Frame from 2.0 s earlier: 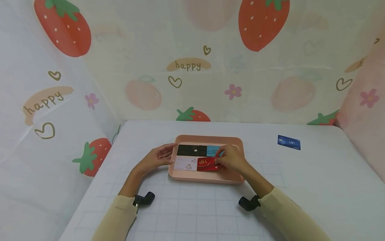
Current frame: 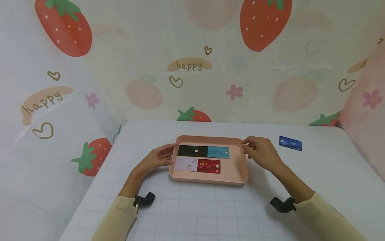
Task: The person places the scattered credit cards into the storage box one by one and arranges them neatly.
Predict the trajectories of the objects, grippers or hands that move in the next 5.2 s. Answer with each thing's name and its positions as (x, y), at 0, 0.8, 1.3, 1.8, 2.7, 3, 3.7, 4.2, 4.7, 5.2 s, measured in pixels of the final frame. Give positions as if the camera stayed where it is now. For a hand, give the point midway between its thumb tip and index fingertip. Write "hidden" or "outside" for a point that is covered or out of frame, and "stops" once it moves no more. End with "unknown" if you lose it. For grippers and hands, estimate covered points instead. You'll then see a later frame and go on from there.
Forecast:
dark blue VIP card: (291, 143) (290, 142) (289, 142) (290, 142) (290, 142) (291, 143) (292, 144) (285, 144) (274, 143) (263, 145)
right hand: (236, 144) (266, 140) (277, 140) (284, 141) (286, 143) (285, 143) (290, 141) (284, 139) (274, 137) (263, 138)

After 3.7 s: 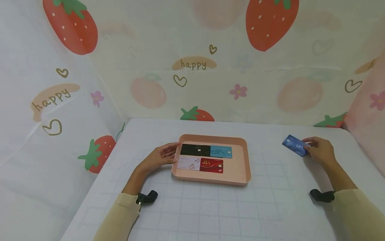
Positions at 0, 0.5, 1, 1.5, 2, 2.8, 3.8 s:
dark blue VIP card: (296, 145) (289, 144) (278, 144) (266, 146) (253, 151) (237, 156) (225, 162)
right hand: (294, 142) (288, 140) (277, 137) (266, 138) (254, 142) (238, 148) (226, 153)

